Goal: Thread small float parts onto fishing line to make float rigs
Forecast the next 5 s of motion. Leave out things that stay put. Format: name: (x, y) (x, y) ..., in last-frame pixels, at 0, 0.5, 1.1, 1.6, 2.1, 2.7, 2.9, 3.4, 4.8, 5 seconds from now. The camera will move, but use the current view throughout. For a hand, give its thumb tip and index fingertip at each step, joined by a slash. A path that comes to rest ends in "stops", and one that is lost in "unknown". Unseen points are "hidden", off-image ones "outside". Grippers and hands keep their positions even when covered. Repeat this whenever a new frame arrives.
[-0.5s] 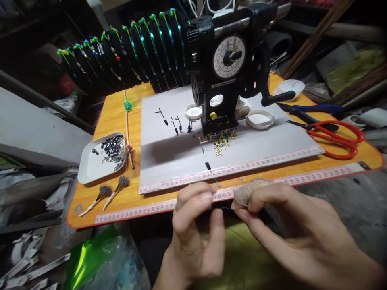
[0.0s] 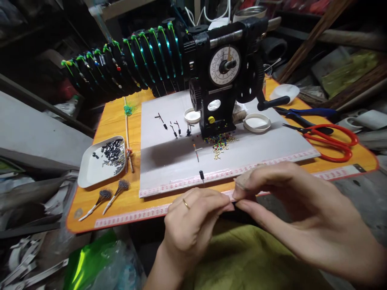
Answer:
fishing line rig with black sleeve and T-connector: (201, 175) (193, 177) (196, 180) (192, 177) (191, 175) (193, 174) (195, 176) (185, 174) (197, 172) (193, 172)
tiny gold ring: hidden hidden hidden (214, 200) (213, 199) (212, 199) (210, 198) (207, 196) (211, 209) (212, 211)
left hand: (224, 206)/(235, 206) (206, 203)/(213, 208) (221, 206)/(226, 207) (210, 195)/(212, 204) (210, 201)/(214, 206) (206, 200)/(209, 205) (210, 197)/(207, 202) (203, 200)/(205, 202) (210, 207)/(209, 213) (210, 206)/(209, 214)
right hand: (241, 204)/(246, 196) (240, 210)/(228, 210) (240, 220)/(229, 218) (223, 199)/(216, 198) unknown

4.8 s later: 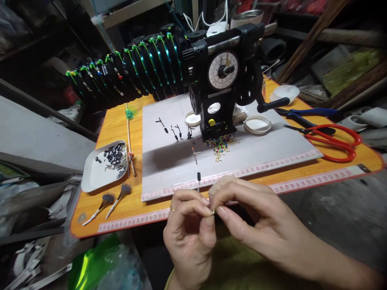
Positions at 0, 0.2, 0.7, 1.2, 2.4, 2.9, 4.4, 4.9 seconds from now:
fishing line rig with black sleeve and T-connector: (199, 176) (195, 175) (198, 173) (202, 174) (188, 161) (188, 157) (200, 154) (198, 155)
left hand: (212, 211)/(211, 217) (213, 210)/(211, 218) (213, 211)/(215, 217) (214, 207)/(214, 208) (197, 184)/(202, 186) (188, 186)/(192, 188) (181, 187)/(187, 187) (183, 187)/(188, 188)
right hand: (220, 210)/(216, 218) (219, 212)/(219, 222) (217, 206)/(224, 218) (231, 204)/(220, 209) (223, 179)/(217, 178) (214, 183)/(208, 180) (225, 182)/(217, 178) (224, 182)/(217, 180)

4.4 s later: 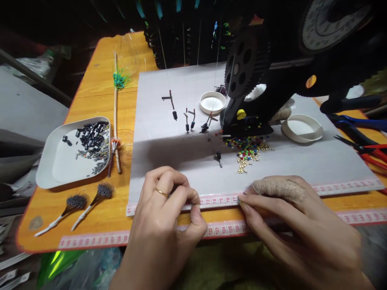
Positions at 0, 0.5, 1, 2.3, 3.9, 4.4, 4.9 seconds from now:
red-handled scissors: (370, 153) (370, 153) (370, 153) (370, 153) outside outside outside
fishing line rig with black sleeve and T-connector: (218, 157) (214, 158) (215, 159) (272, 198) (251, 218) (249, 213) (241, 200)
left hand: (185, 201)/(195, 206) (188, 200)/(196, 206) (201, 210)/(211, 220) (342, 289)/outside (261, 262)/(295, 289) (256, 262)/outside (258, 273)/outside
right hand: (249, 203)/(242, 200) (246, 203)/(240, 200) (251, 203)/(245, 202) outside outside outside outside

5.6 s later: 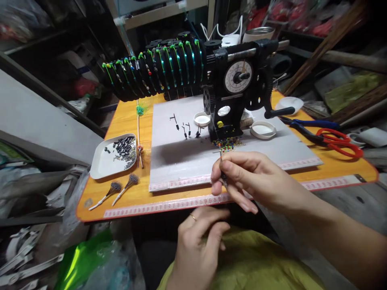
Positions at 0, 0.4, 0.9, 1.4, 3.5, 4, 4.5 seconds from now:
fishing line rig with black sleeve and T-connector: (223, 173) (223, 169) (223, 168) (219, 159) (204, 156) (194, 161) (197, 161)
left hand: (224, 223)/(230, 220) (229, 192)/(234, 197) (207, 190)/(217, 182) (199, 112)/(200, 122) (119, 161)/(119, 164) (201, 206)/(200, 205) (207, 206)/(201, 207)
right hand: (219, 164)/(215, 182) (220, 161)/(216, 180) (218, 161)/(214, 176) (219, 163)/(209, 153) (209, 195)/(210, 196) (213, 200)/(214, 204) (214, 206)/(216, 210)

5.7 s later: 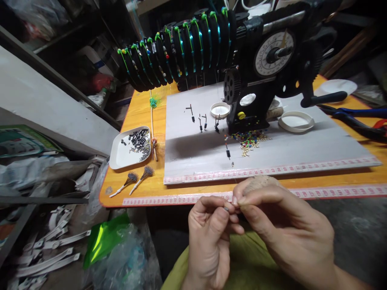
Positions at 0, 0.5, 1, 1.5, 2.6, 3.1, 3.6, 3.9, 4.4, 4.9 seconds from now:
fishing line rig with black sleeve and T-connector: (228, 153) (229, 153) (224, 151) (213, 148) (219, 149) (218, 148) (213, 149) (219, 152) (230, 160) (222, 162)
tiny gold ring: hidden hidden hidden hidden (242, 213) (242, 215) (243, 229) (242, 226) (242, 222) (241, 219)
left hand: (228, 208)/(220, 206) (230, 207)/(221, 206) (226, 216)/(219, 217) (215, 226)/(220, 228) (239, 221)/(222, 206) (235, 222)/(220, 207) (239, 232)/(227, 219) (241, 226)/(246, 227) (235, 219)/(247, 222) (240, 220)/(228, 204)
right hand: (239, 208)/(241, 210) (239, 206)/(242, 209) (236, 217)/(226, 217) (257, 156)/(252, 153) (249, 213)/(248, 214) (250, 216)/(249, 217) (248, 223)/(241, 223) (258, 224)/(257, 238) (250, 216)/(250, 210) (249, 215)/(257, 213)

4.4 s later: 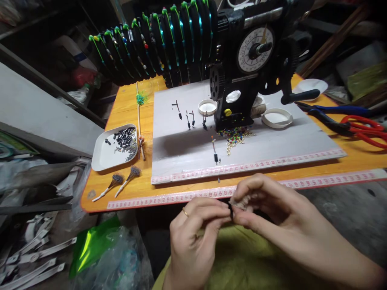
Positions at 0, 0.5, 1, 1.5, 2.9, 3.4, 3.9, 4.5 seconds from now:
fishing line rig with black sleeve and T-connector: (216, 157) (208, 159) (205, 162) (206, 152) (209, 159) (201, 163) (199, 163) (204, 165)
tiny gold ring: (227, 218) (226, 214) (229, 218) hidden hidden (222, 185) hidden hidden
left hand: (221, 215)/(232, 217) (226, 216)/(213, 201) (230, 223)/(225, 204) (223, 209)/(239, 197) (222, 186)/(235, 191) (213, 186)/(222, 192) (218, 184)/(229, 188) (222, 185)/(233, 187)
right hand: (234, 211)/(235, 205) (234, 210)/(241, 208) (232, 210)/(243, 210) (237, 193)/(233, 191) (249, 182)/(260, 169) (256, 190)/(244, 190) (252, 194)/(245, 194) (249, 200)/(251, 211)

